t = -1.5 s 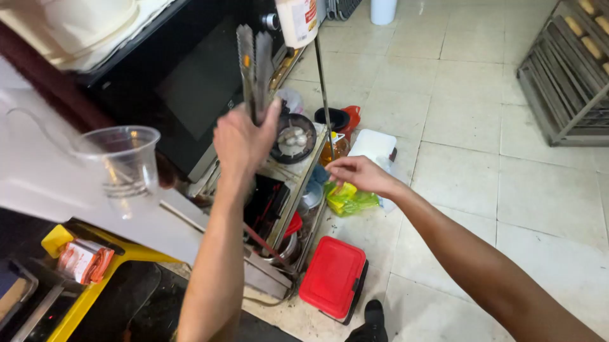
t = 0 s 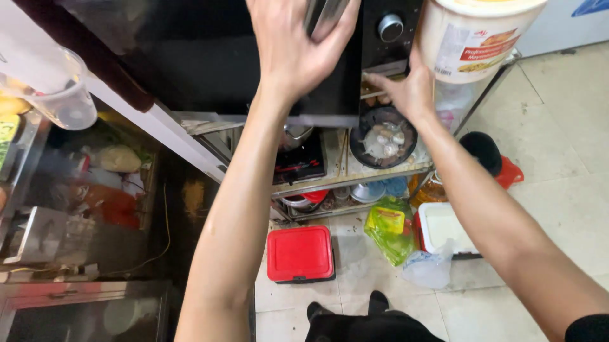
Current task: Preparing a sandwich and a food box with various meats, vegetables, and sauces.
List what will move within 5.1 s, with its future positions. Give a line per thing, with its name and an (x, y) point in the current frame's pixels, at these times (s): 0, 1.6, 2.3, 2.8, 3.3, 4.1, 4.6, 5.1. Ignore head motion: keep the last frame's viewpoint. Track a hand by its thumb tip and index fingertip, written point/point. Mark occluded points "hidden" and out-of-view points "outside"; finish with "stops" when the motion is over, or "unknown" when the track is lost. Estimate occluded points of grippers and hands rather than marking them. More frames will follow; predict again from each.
split bread roll: hidden hidden outside outside outside outside (10, 112) (5, 114)
right hand: (373, 71)/(403, 43) outside outside/(4, 225) outside (20, 151)/(22, 142) outside (17, 113)/(0, 87) (15, 104)/outside

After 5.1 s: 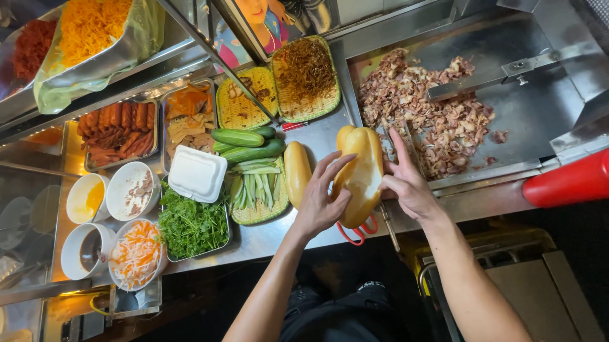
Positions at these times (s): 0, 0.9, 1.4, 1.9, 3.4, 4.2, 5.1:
metal tongs: (409, 152) (409, 152) (409, 152) (409, 152) (412, 145) (276, 160) (341, 129)
split bread roll: (359, 175) (358, 162) (349, 166) (301, 220) (314, 188) (249, 246) (248, 220)
cucumber strip: hidden hidden hidden hidden hidden (259, 158) (303, 76)
left hand: (343, 192)/(355, 152) (349, 194)/(354, 148) (335, 196)/(330, 142) (290, 244)/(282, 208) (333, 228)/(292, 185) (269, 287)/(228, 259) (268, 259)/(221, 230)
right hand: (377, 188)/(391, 129) (372, 164)/(357, 151) (360, 185)/(354, 128) (314, 223)/(297, 183) (398, 160)/(411, 136) (303, 162)/(297, 150) (353, 171)/(359, 142)

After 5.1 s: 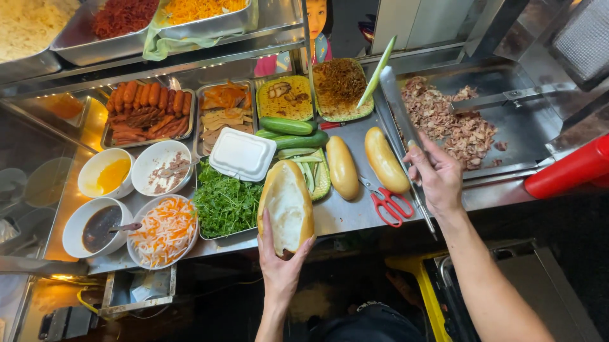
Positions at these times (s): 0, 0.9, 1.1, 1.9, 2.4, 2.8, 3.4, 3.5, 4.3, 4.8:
metal tongs: (402, 119) (412, 131) (396, 129) hidden hidden hidden hidden hidden hidden hidden
split bread roll: (286, 207) (134, 264) (72, 290) (37, 275) (46, 263) (49, 260) (64, 228) (63, 219) (48, 218) (46, 222)
small metal sauce spoon: hidden hidden (20, 179) (43, 186) outside (2, 207) outside outside outside hidden
metal pate spoon: hidden (178, 172) (178, 172) (178, 172) (178, 172) (178, 172) (178, 172) (178, 172) (178, 172) (155, 176)
left hand: (312, 243)/(265, 211) (191, 278)/(105, 287) (136, 296)/(42, 313) (82, 287)/(12, 284) (83, 272)/(27, 273) (85, 270)/(28, 270) (103, 244)/(38, 228) (104, 236)/(37, 219) (94, 246)/(18, 226) (96, 246)/(14, 234)
right hand: (410, 155)/(413, 133) (424, 146)/(435, 143) (404, 138)/(415, 135) (110, 168)/(117, 168) (100, 188)/(102, 190) (109, 186)/(109, 190) (95, 178)/(95, 181) (106, 196)/(94, 198) (117, 239)/(99, 243) (156, 177)/(155, 160)

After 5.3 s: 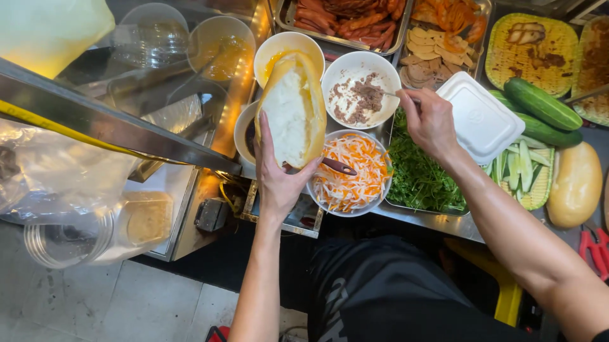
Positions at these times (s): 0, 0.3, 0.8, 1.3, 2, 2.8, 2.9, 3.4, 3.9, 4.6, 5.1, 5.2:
metal tongs: hidden hidden hidden hidden hidden outside outside outside outside (599, 182) outside outside
split bread roll: (292, 111) (291, 115) (293, 118) (327, 84) (320, 112) (385, 120) (425, 140) (602, 170) (560, 219) (538, 212) (560, 189) (564, 173)
metal pate spoon: (388, 93) (379, 118) (381, 117) (379, 156) (371, 74) (409, 113) stops
cucumber strip: hidden hidden hidden hidden hidden hidden hidden hidden hidden (552, 203) (570, 195) (571, 185)
cucumber strip: hidden hidden hidden hidden hidden hidden hidden hidden hidden (550, 151) (555, 183) (561, 169)
left hand: (320, 157)/(261, 108) (321, 159)/(261, 111) (324, 163)/(265, 106) (340, 139)/(310, 72) (335, 165)/(295, 102) (393, 187)/(355, 119) (422, 196)/(396, 132) (580, 223)/(572, 163) (564, 261)/(536, 208) (550, 256)/(510, 188) (570, 232)/(529, 172) (577, 215)/(525, 157)
right hand: (398, 96)/(396, 96) (401, 119)/(391, 123) (406, 115)/(393, 116) (390, 166)/(382, 157) (399, 87)/(392, 87) (451, 136)/(456, 121) (544, 163)/(547, 150) outside outside (590, 197)/(591, 177) outside outside

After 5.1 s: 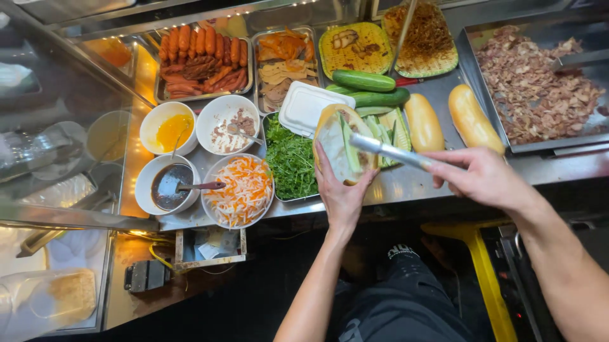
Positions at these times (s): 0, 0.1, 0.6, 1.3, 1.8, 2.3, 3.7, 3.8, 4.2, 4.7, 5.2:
metal tongs: (402, 155) (397, 142) (317, 70) (321, 45) (298, 55) (328, 71) (232, 78) (218, 86) (203, 68) (366, 45) (390, 54)
split bread roll: (344, 143) (336, 131) (275, 117) (263, 98) (254, 94) (247, 101) (177, 129) (170, 135) (174, 131) (250, 91) (313, 68)
cucumber strip: (353, 144) (347, 137) (286, 119) (274, 100) (265, 97) (256, 93) (178, 113) (173, 121) (179, 120) hidden hidden
cucumber strip: (347, 141) (341, 129) (282, 121) (271, 102) (263, 100) (260, 116) hidden hidden hidden hidden hidden
pale ham slice: hidden hidden hidden (258, 85) (249, 82) (241, 84) (164, 114) (157, 120) (165, 116) (247, 72) hidden
orange-rimmed meat slice: hidden hidden hidden (289, 41) (252, 53) (251, 104) (178, 128) (173, 134) (177, 131) (254, 93) (316, 68)
brown meat slice: hidden hidden hidden hidden hidden hidden (191, 135) (185, 143) (187, 141) (260, 108) (321, 83)
red sausage strip: hidden hidden hidden hidden hidden hidden hidden hidden (190, 86) (257, 76) (322, 56)
left hand: (375, 171)/(315, 142) (368, 156)/(303, 133) (311, 131)/(242, 122) (293, 113)/(235, 96) (285, 106)/(228, 93) (278, 115)/(219, 104) (218, 138)/(149, 139) (210, 143)/(145, 144) (207, 146)/(151, 133) (280, 118)/(222, 88) (339, 95)/(280, 65)
right hand: (435, 169)/(421, 157) (428, 158)/(417, 144) (327, 80)/(322, 70) (327, 61)/(334, 54) (323, 70)/(321, 63) (342, 81)/(341, 71) (259, 84)/(247, 73) (246, 86)/(232, 76) (242, 81)/(234, 66) (375, 72)/(382, 54) (397, 71)/(397, 63)

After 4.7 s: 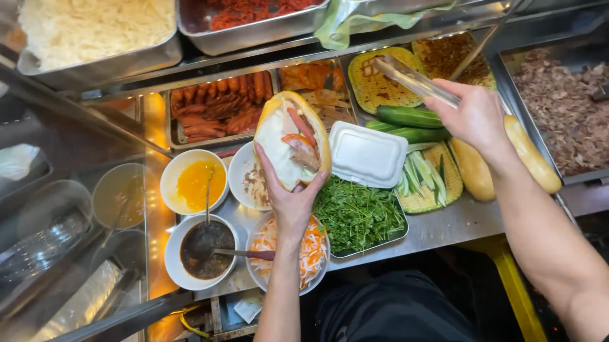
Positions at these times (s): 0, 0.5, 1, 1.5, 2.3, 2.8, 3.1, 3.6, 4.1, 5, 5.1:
metal tongs: (421, 83) (417, 81) (431, 79) (419, 79) (487, 148) (584, 146) outside outside outside (431, 23) outside
split bread roll: (293, 141) (362, 111) (360, 103) (349, 109) (419, 116) (544, 143) (585, 137) (602, 135) (593, 135) (398, 173) (333, 189)
orange-rimmed meat slice: (297, 143) (366, 111) (364, 103) (353, 109) (420, 114) (547, 143) (587, 135) (599, 134) (590, 135) hidden hidden
brown meat slice: (305, 160) (372, 127) (369, 118) (358, 126) (424, 137) (547, 165) (587, 156) (605, 155) (597, 154) hidden hidden
red sausage strip: (301, 123) (372, 96) (372, 93) (362, 100) (434, 108) (564, 137) (602, 130) hidden hidden hidden hidden
roast pork piece: hidden (394, 66) (362, 76) (354, 83) (431, 88) (563, 119) (600, 114) outside (606, 111) hidden hidden
clump of chopped meat: hidden hidden hidden hidden hidden (550, 127) outside (586, 129) (583, 128) (383, 144) (326, 155)
clump of chopped meat: hidden hidden hidden hidden hidden hidden hidden hidden outside (410, 184) (347, 199)
left hand: (331, 171)/(258, 138) (395, 141)/(323, 108) (390, 133)/(324, 99) (377, 142)/(315, 103) (439, 161)/(386, 111) (559, 187)/(503, 135) (606, 176)/(543, 127) outside/(556, 131) outside/(550, 131) (441, 206)/(341, 174) (383, 220)/(278, 189)
right hand: (422, 108)/(428, 87) (426, 94)/(424, 85) (442, 105)/(446, 87) (425, 94)/(428, 82) (510, 178)/(512, 152) (604, 165)/(607, 149) outside outside outside (475, 56)/(458, 6) (331, 10)/outside

